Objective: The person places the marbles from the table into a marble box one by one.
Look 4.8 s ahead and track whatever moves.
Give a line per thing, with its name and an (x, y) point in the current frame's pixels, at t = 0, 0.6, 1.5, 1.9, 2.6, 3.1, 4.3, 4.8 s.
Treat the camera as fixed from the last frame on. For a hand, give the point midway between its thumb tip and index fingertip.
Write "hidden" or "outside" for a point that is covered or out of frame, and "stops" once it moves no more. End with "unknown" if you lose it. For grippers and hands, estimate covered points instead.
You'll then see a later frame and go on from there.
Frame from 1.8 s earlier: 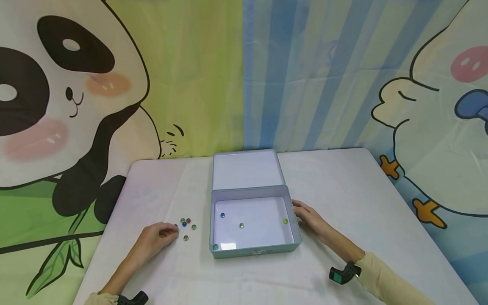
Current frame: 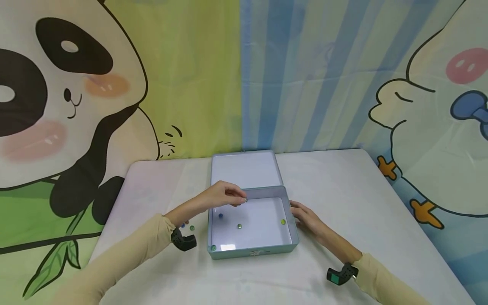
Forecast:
pale teal glass marble: (246, 200) (275, 208) (278, 223) (277, 225) (250, 239) stops
left hand: (243, 200) (274, 210) (276, 226) (276, 226) (235, 192) (186, 203) (170, 227) (172, 225)

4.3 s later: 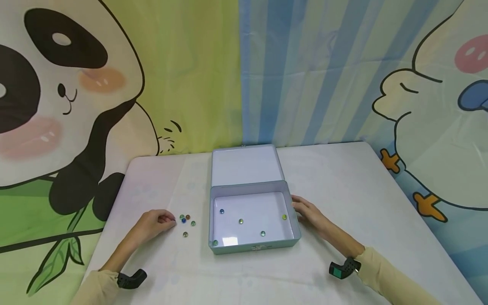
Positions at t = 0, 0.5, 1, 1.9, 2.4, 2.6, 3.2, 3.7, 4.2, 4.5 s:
light blue glass marble: (174, 223) (177, 218) (195, 211) (245, 202) (271, 199) (277, 203) (281, 208) (276, 209) stops
left hand: (171, 223) (173, 221) (192, 216) (241, 206) (266, 203) (273, 205) (278, 211) (276, 195) (201, 198) (178, 212)

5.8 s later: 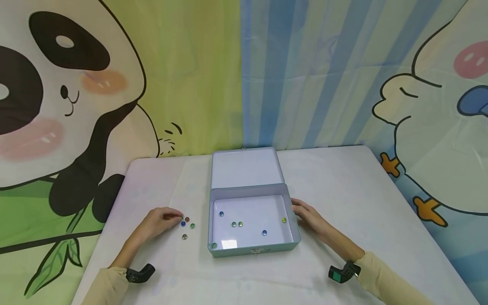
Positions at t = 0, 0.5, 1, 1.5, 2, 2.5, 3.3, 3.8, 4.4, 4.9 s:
green glass marble: (183, 217) (182, 209) (211, 198) (257, 199) (283, 208) (287, 216) (258, 233) stops
left hand: (178, 219) (178, 210) (207, 202) (251, 203) (279, 210) (282, 220) (260, 195) (194, 211) (183, 238) (185, 238)

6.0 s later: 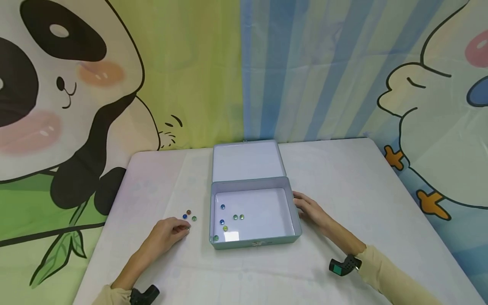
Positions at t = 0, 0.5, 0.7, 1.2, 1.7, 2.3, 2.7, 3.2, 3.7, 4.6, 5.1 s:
amber glass marble: (188, 228) (188, 228) (189, 228) (201, 202) (246, 191) (283, 206) (287, 210) (280, 221) stops
left hand: (186, 231) (186, 231) (187, 231) (198, 207) (241, 194) (278, 208) (282, 214) (281, 205) (227, 186) (184, 219) (183, 220)

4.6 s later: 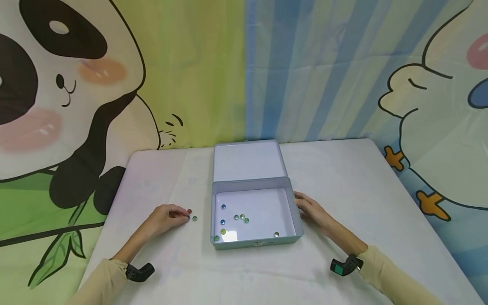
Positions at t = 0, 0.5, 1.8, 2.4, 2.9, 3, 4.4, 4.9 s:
dark blue glass marble: (187, 217) (187, 218) (191, 220) (208, 202) (259, 193) (269, 196) (289, 210) (282, 218)
left hand: (184, 219) (184, 220) (188, 223) (204, 204) (254, 195) (264, 197) (286, 212) (273, 197)

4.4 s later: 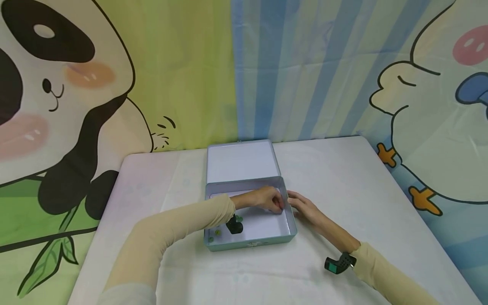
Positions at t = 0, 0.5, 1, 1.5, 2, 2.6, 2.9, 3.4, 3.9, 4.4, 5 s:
dark blue glass marble: (281, 209) (217, 237) stops
red glass marble: (183, 214) (183, 214) (183, 214) (183, 214) (184, 213) (184, 213) (185, 210) (195, 198) (240, 193) (278, 210) (282, 215)
left hand: (280, 212) (266, 197) (187, 211) (177, 212) (181, 215) (181, 215) (181, 213) (192, 200) (237, 195) (276, 211) (280, 216)

